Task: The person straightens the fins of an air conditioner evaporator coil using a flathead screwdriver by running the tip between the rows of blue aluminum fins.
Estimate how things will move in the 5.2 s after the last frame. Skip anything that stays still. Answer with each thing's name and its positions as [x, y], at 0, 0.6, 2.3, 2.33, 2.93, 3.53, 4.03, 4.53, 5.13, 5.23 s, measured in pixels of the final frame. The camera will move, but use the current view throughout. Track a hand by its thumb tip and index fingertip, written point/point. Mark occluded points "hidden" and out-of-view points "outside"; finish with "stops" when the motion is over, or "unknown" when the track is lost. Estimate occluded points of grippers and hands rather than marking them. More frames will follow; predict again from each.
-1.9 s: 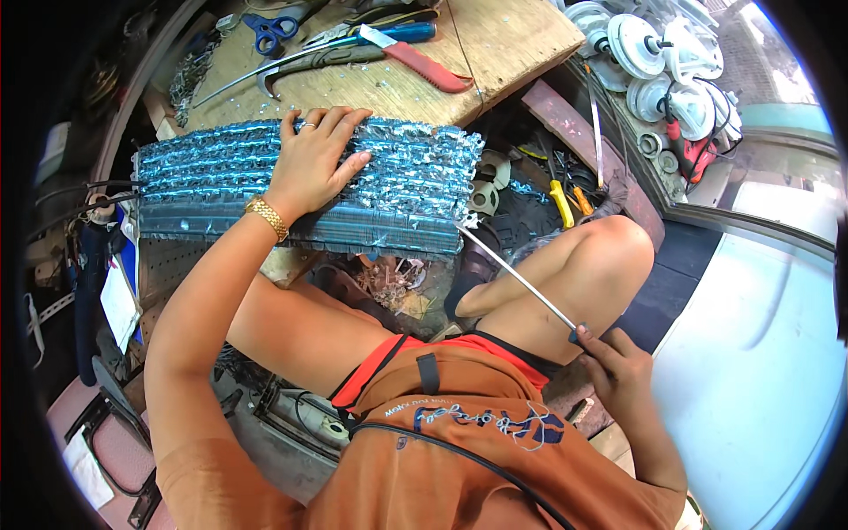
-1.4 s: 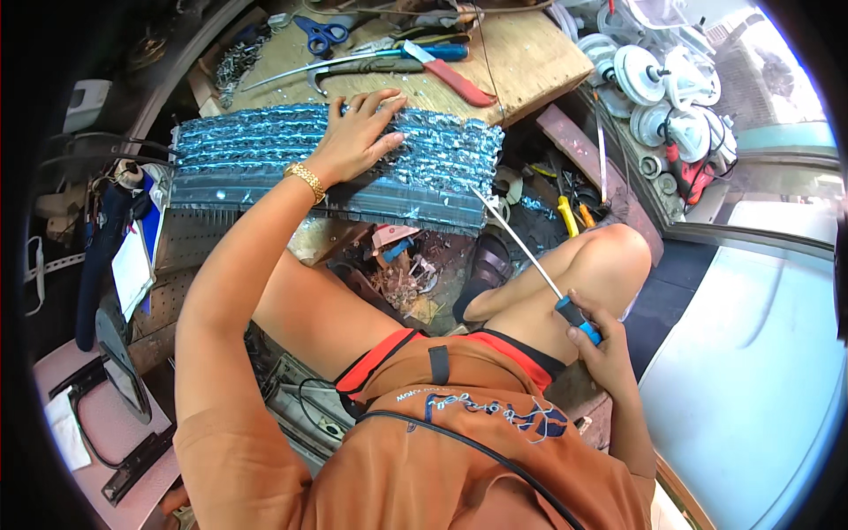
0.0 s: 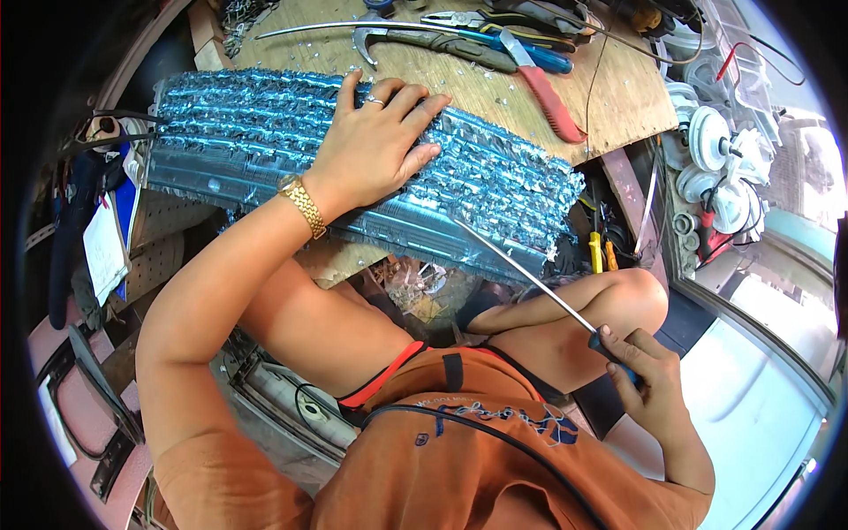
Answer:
flathead screwdriver with black and blue handle: [550, 294] [564, 311] [557, 303] [556, 302] [544, 282] [558, 296] [527, 280] [551, 292] [550, 285] [560, 295]
right hand: [612, 371]/[600, 332] [602, 385]/[602, 352] [602, 376]/[600, 349] [602, 375]/[599, 348] [584, 349]/[579, 318] [605, 371]/[602, 344] [573, 356]/[568, 332] [592, 366]/[592, 339] [585, 348]/[586, 320] [592, 355]/[593, 327]

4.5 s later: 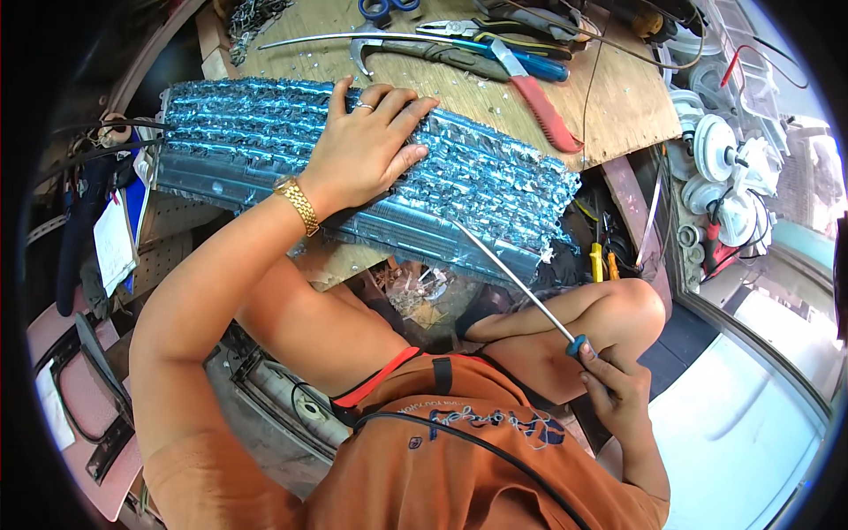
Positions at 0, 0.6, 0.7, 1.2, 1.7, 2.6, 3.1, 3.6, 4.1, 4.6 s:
blue finned evaporator coil: [366, 172] [366, 173] [364, 175] [366, 171] [366, 175] [340, 171] [360, 155] [389, 145] [375, 157] [373, 148]
flathead screwdriver with black and blue handle: [535, 299] [533, 292] [543, 302] [539, 309] [546, 297] [434, 75] [379, 46] stops
red-handled knife: [535, 97] [535, 97] [535, 97] [535, 97] [535, 97] [535, 97] [534, 109] [548, 64] [364, 138] [356, 161]
left hand: [418, 146]/[432, 98] [417, 145]/[431, 98] [414, 145]/[427, 98] [418, 143]/[430, 99] [423, 149]/[435, 102] [422, 158]/[432, 109] [222, 127]/[196, 119] [243, 111]/[205, 113] [249, 104]/[190, 98] [268, 105]/[196, 95]
right hand: [581, 378]/[580, 350] [573, 359]/[574, 330] [581, 367]/[581, 338] [578, 374]/[578, 350] [599, 363]/[588, 339] [482, 136]/[487, 85] [465, 69]/[473, 46] [531, 51]/[551, 30] [343, 124]/[357, 105] [314, 182]/[332, 164]

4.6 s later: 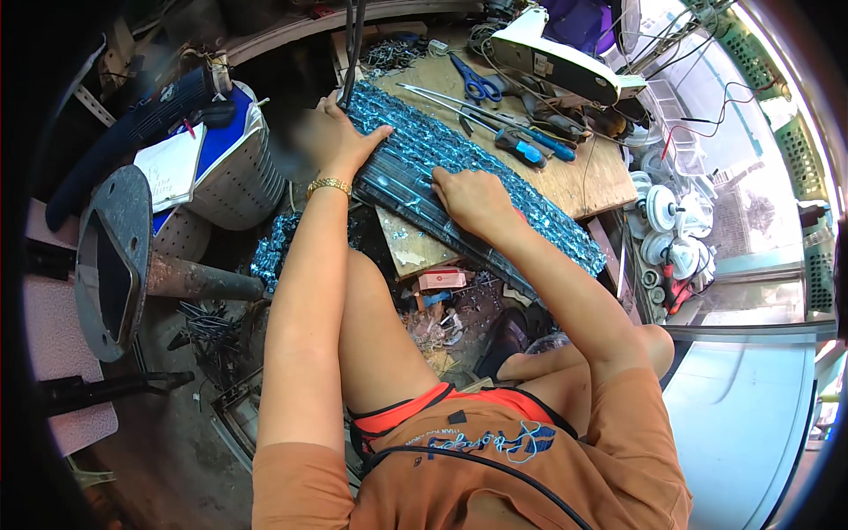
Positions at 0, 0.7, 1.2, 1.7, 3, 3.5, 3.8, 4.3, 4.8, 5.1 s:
red-handled knife: [486, 178] [476, 195] [478, 197] [472, 203] hidden hidden hidden hidden hidden hidden
left hand: [389, 131]/[332, 92] [409, 129]/[413, 113] [423, 138]/[416, 117] stops
right hand: [432, 192]/[443, 186] [432, 189]/[438, 186] [438, 193]/[440, 189] [446, 200]/[451, 197] [472, 212]/[479, 211] [477, 222]/[483, 219] [481, 227]/[489, 225] [501, 243]/[508, 239] [518, 254]/[526, 252] [529, 262]/[536, 260]

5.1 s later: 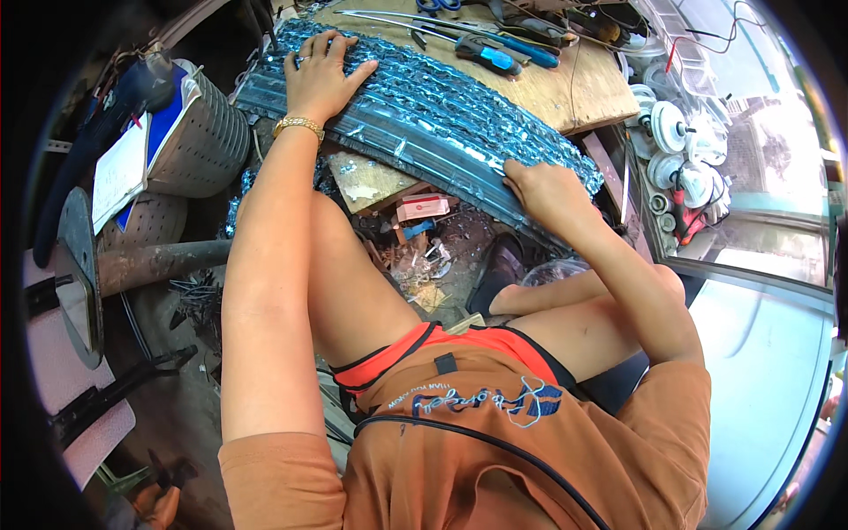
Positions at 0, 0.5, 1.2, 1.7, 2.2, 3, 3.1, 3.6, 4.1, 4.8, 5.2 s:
flathead screwdriver with black and blue handle: [437, 34] [437, 34] [437, 34] [457, 29] [542, 186] [527, 187] [522, 179] [519, 164] [550, 212] [552, 200] [536, 211]
left hand: [372, 64]/[353, 38] [373, 65]/[353, 38] [367, 72]/[346, 46] [364, 73]/[343, 48] [416, 115]/[423, 57] [411, 130]/[425, 55] [412, 131]/[424, 56] [412, 134]/[425, 58] [406, 135]/[422, 57] unknown
right hand: [507, 183]/[517, 180] [534, 198]/[545, 196] [512, 62]/[517, 49] [505, 73]/[505, 50] [609, 265]/[589, 226] [583, 280]/[562, 234] [586, 277]/[563, 230] [574, 248]/[564, 199] [592, 287]/[587, 250] [593, 275]/[587, 235] [577, 288]/[572, 249]

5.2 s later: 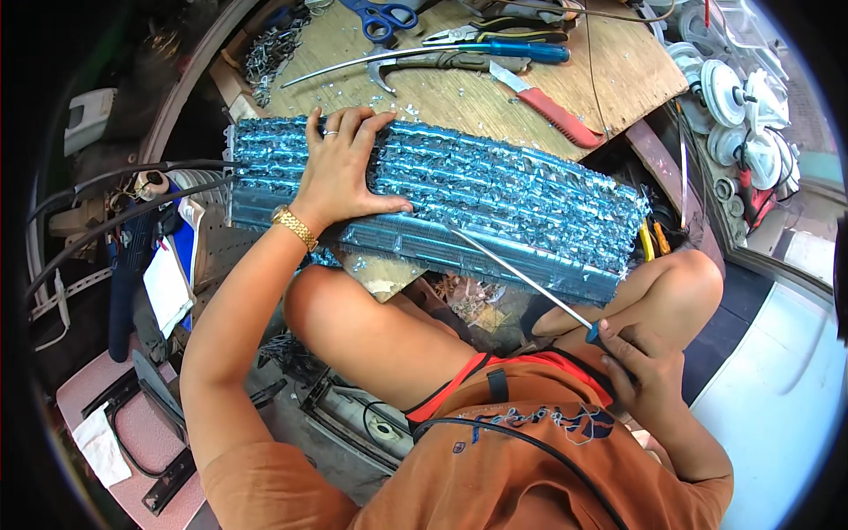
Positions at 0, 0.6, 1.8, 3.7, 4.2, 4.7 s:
flathead screwdriver with black and blue handle: [551, 295] [580, 306] [585, 304] [601, 301] [586, 293] [581, 290]
right hand: [605, 361]/[597, 327] [630, 362]/[625, 323] [644, 354]/[635, 322] [658, 358]/[645, 318] [648, 352]/[635, 314] [636, 342]/[628, 310]

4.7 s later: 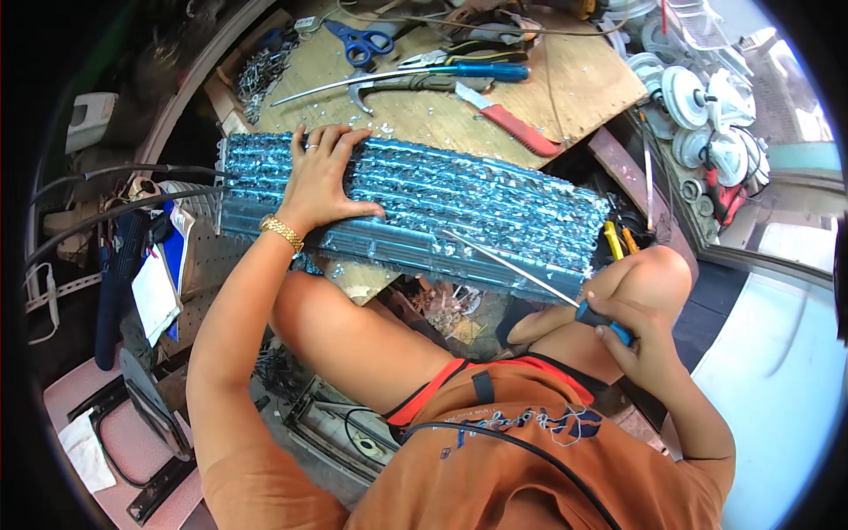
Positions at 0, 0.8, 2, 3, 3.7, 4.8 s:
blue finned evaporator coil: [411, 209] [418, 213] [420, 210] [425, 210] [420, 206] [430, 211]
flathead screwdriver with black and blue handle: [543, 285] [554, 306] [575, 321] [562, 326] [590, 322] [603, 313]
left hand: [383, 216]/[367, 131] [382, 217]/[368, 132] [457, 215]/[456, 146] [461, 220]/[460, 149] [457, 218]/[455, 145] [452, 222]/[453, 149]
right hand: [603, 332]/[592, 302] [602, 354]/[599, 325] [623, 372]/[620, 341] [603, 376]/[600, 347] [634, 375]/[631, 342] [652, 361]/[645, 329]

